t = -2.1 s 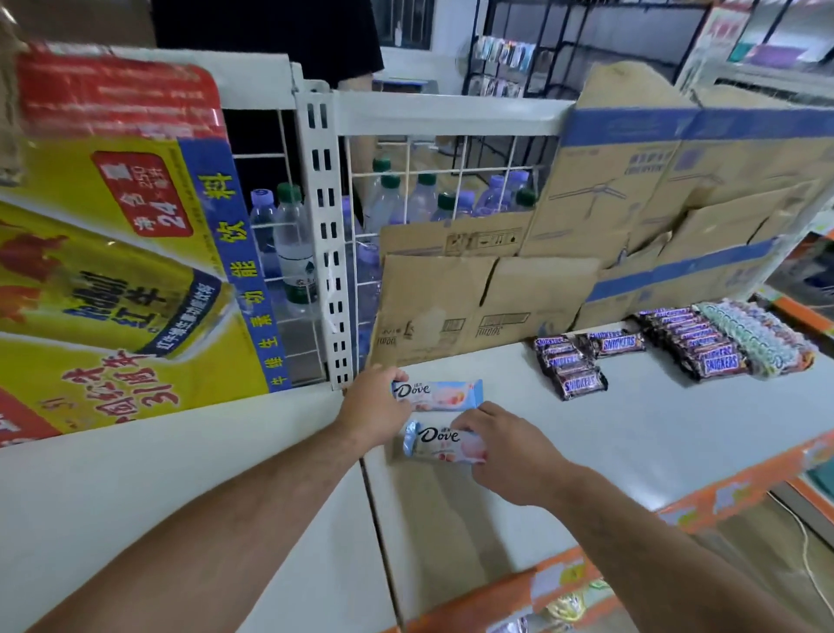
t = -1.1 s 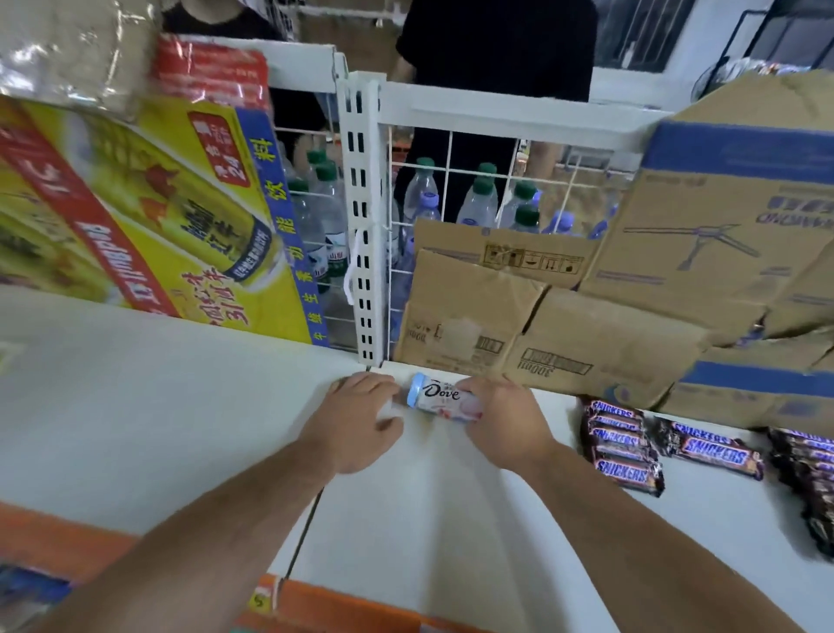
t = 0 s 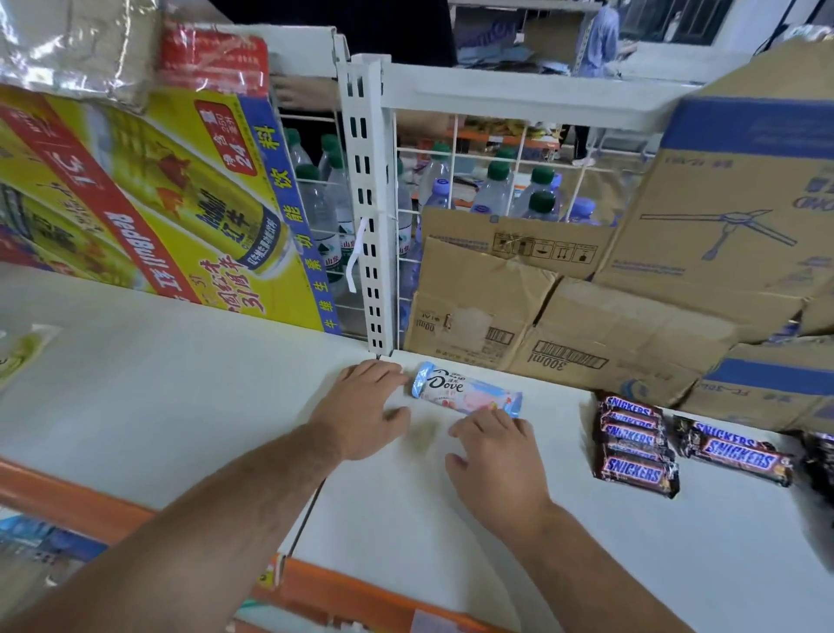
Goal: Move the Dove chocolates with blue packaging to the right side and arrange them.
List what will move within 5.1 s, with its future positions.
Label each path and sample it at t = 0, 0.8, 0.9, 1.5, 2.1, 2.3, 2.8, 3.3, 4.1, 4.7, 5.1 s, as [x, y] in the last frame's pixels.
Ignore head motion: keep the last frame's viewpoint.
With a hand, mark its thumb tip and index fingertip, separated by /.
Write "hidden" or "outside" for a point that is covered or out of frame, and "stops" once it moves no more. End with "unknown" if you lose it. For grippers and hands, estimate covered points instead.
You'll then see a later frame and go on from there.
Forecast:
blue Dove chocolate bar: hidden outside outside outside outside outside outside outside outside [48, 489] [195, 575]
left hand: [404, 409]/[406, 378] [156, 475]/[168, 414] [69, 485]/[83, 418] outside outside outside outside outside outside outside [110, 610]/[147, 537]
right hand: [458, 464]/[458, 441] [202, 498]/[224, 448] [115, 513]/[144, 457] outside outside outside outside outside outside outside outside

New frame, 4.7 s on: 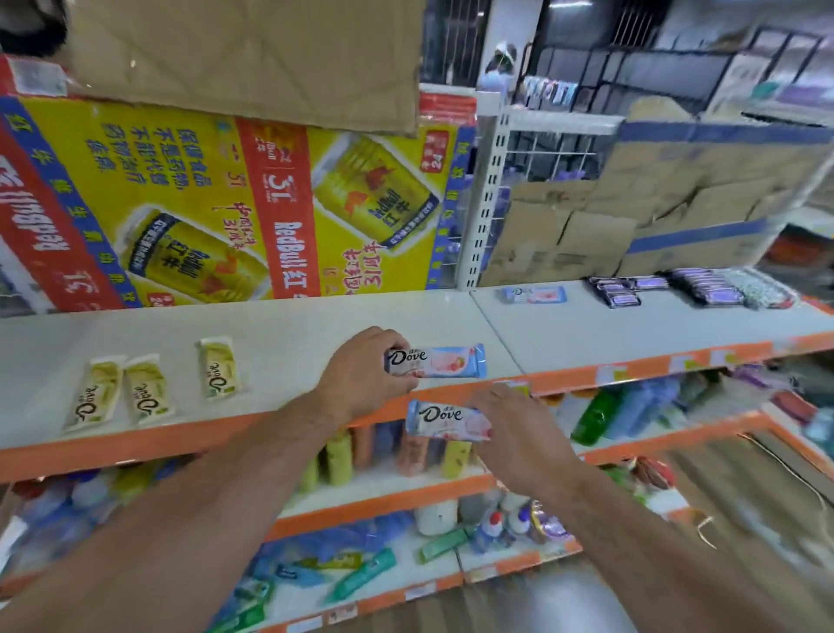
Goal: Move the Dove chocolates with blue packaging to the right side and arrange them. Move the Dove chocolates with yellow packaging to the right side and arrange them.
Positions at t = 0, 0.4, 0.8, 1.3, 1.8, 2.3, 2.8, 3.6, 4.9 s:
blue Dove chocolate bar: [437, 362] [544, 362] [561, 318] [546, 297] [544, 299] [538, 295] stops
blue Dove chocolate bar: [450, 422] [555, 421] [579, 367] [570, 331] [566, 329] [563, 333] [536, 306] [534, 303] [545, 304]
left hand: [416, 383]/[406, 354] [526, 380]/[515, 351] [549, 329]/[539, 308] [537, 306]/[526, 290] [539, 303]/[530, 289] [534, 308]/[505, 289] [525, 315]/[501, 304] [522, 316]/[499, 305] [436, 395]/[399, 366]
right hand: [486, 444]/[459, 402] [601, 444]/[572, 407] [611, 376]/[590, 351] [598, 333]/[579, 315] [595, 330]/[574, 316] [591, 332]/[572, 321] [563, 305]/[541, 290] [549, 301]/[538, 291] [481, 392]/[455, 363]

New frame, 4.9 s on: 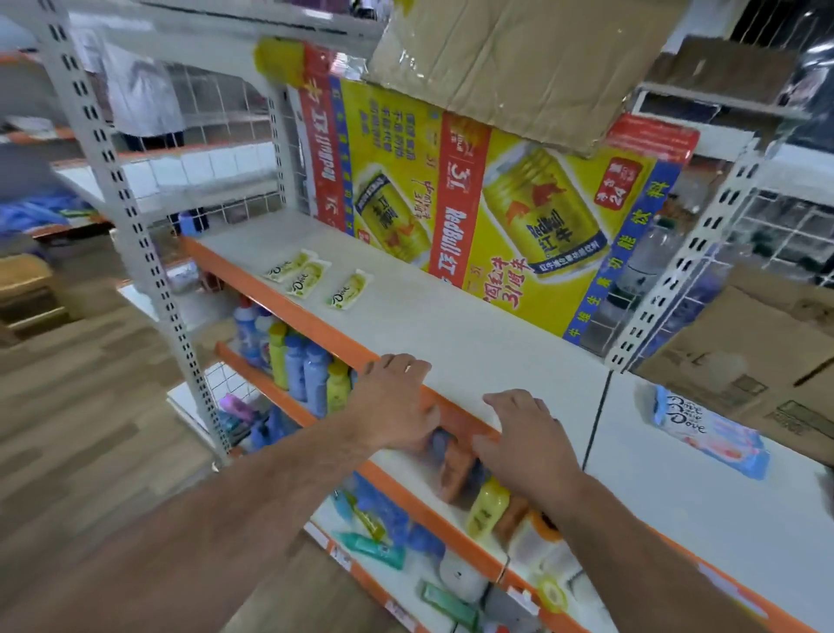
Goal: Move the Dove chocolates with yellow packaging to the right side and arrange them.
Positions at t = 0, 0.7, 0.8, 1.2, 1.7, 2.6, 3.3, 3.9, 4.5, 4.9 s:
yellow Dove chocolate bar: [308, 278] [308, 278] [308, 278] [326, 274] [362, 280] [508, 339] [548, 339] [541, 331] stops
yellow Dove chocolate bar: [349, 290] [349, 290] [349, 290] [346, 297] [375, 305] [501, 370] [530, 384] [537, 344] stops
left hand: [435, 400]/[430, 357] [280, 310]/[288, 286] [282, 299]/[287, 284] [312, 283]/[304, 289] [348, 286]/[348, 273] [493, 341]/[507, 330] [531, 345]/[534, 318] [494, 337]/[498, 318] stops
right hand: [478, 433]/[483, 393] [311, 313]/[327, 298] [329, 307]/[329, 291] [345, 301]/[336, 281] [375, 311]/[386, 299] [510, 378]/[516, 366] [544, 396]/[548, 382] [548, 353]/[552, 338] [542, 351]/[548, 335] [516, 362]/[522, 348]

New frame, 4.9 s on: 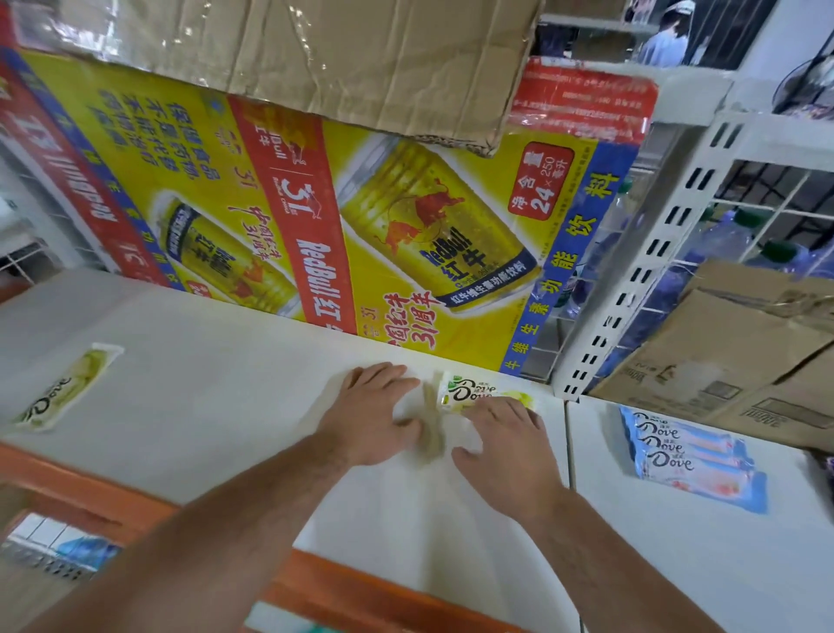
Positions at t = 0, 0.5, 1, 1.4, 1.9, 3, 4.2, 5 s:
yellow Dove chocolate bar: [486, 388] [486, 388] [486, 388] [486, 388] [486, 388] [486, 388] [479, 386] [476, 425]
yellow Dove chocolate bar: [485, 399] [485, 399] [485, 399] [485, 399] [485, 399] [485, 399] [478, 398] [474, 433]
yellow Dove chocolate bar: [69, 386] [69, 386] [74, 387] [77, 406] [240, 419] [473, 411] [478, 413] [473, 442]
left hand: [418, 420]/[418, 378] [241, 401]/[261, 370] [48, 358]/[71, 346] [52, 348]/[78, 335] [208, 368]/[228, 351] [414, 426]/[417, 402] [416, 425]/[421, 389] [428, 427]/[437, 409]
right hand: [459, 453]/[461, 420] [277, 420]/[286, 394] [60, 409]/[76, 381] [63, 417]/[65, 383] [230, 436]/[243, 410] [485, 428]/[481, 399] [490, 427]/[501, 390] [492, 454]/[493, 425]

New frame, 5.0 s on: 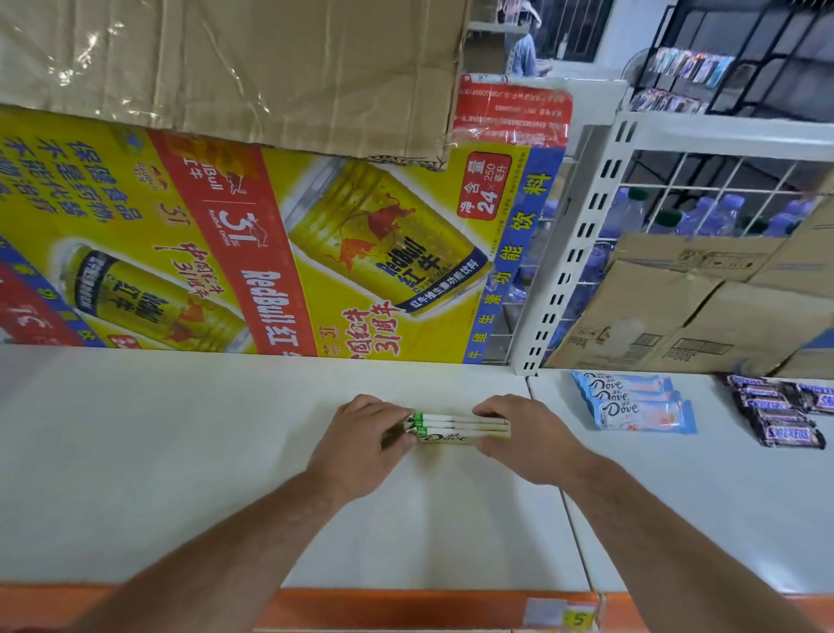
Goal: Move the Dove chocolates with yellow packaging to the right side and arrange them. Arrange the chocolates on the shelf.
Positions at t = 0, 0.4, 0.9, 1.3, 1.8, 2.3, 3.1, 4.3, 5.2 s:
blue Dove chocolate bar: [627, 386] [627, 386] [627, 386] [627, 386] [627, 386] [627, 386] [627, 386] [619, 399] [610, 374]
blue Dove chocolate bar: [635, 398] [635, 398] [635, 398] [635, 398] [635, 398] [635, 398] [635, 398] [625, 406] [613, 380]
blue Dove chocolate bar: [644, 415] [644, 415] [644, 415] [644, 415] [644, 415] [644, 415] [644, 415] [627, 417] [612, 391]
yellow Dove chocolate bar: [457, 419] [451, 405] [439, 371] [431, 356] stops
yellow Dove chocolate bar: [457, 427] [451, 413] [439, 379] [431, 363] stops
yellow Dove chocolate bar: [457, 436] [451, 425] [439, 390] [432, 374] stops
left hand: [414, 432]/[415, 413] [417, 426]/[411, 417] [405, 390]/[389, 390] [396, 372]/[386, 360] [396, 366]/[386, 372] [393, 367]/[383, 376] [532, 446]/[534, 405] [626, 422]/[596, 378] [589, 389]/[570, 355]
right hand: [477, 442]/[471, 415] [471, 428]/[469, 412] [461, 396]/[459, 380] [453, 381]/[458, 363] [462, 371]/[468, 359] [461, 371]/[468, 359] [567, 460]/[561, 447] [650, 424]/[648, 391] [639, 392]/[642, 369]

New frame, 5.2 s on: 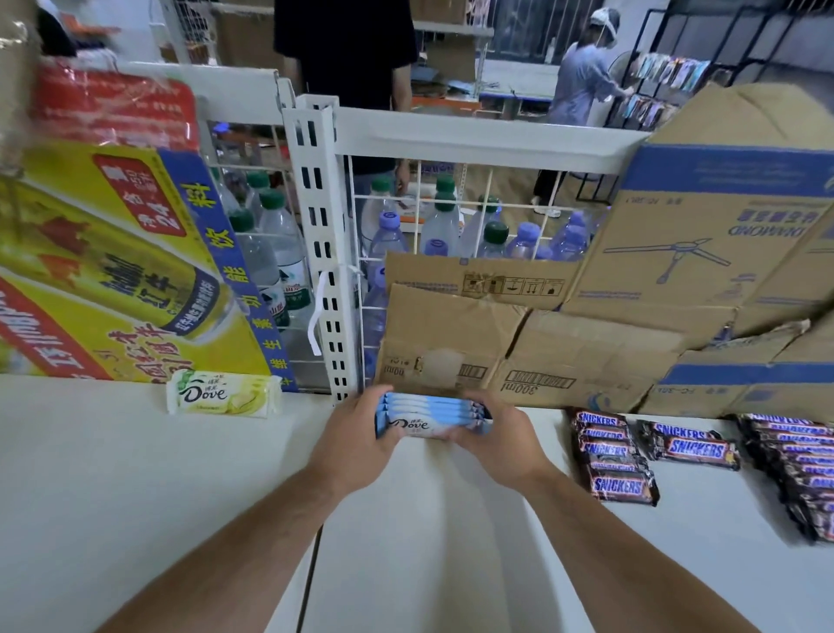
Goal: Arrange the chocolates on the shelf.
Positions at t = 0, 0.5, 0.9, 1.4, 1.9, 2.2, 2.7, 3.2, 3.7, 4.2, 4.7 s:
bunch of Snickers bars: [612, 457] [612, 457] [612, 457] [612, 457] [594, 454] [586, 455] [577, 468] [562, 457] [539, 421] stops
left hand: [399, 425]/[388, 384] [393, 415]/[379, 381] [393, 423]/[378, 385] [497, 523]/[505, 492] [611, 492]/[573, 431] [620, 497]/[576, 425] [624, 502]/[584, 423] [578, 476]/[563, 423] [544, 443]/[521, 395] [536, 436]/[529, 408] [552, 445]/[545, 413]
right hand: [447, 432]/[457, 404] [461, 424]/[472, 399] [454, 426]/[476, 399] [527, 528]/[521, 521] [607, 509]/[606, 415] [625, 503]/[596, 410] [623, 504]/[611, 453] [599, 486]/[588, 432] [568, 442]/[560, 402] [573, 431]/[583, 411] [589, 443]/[594, 418]

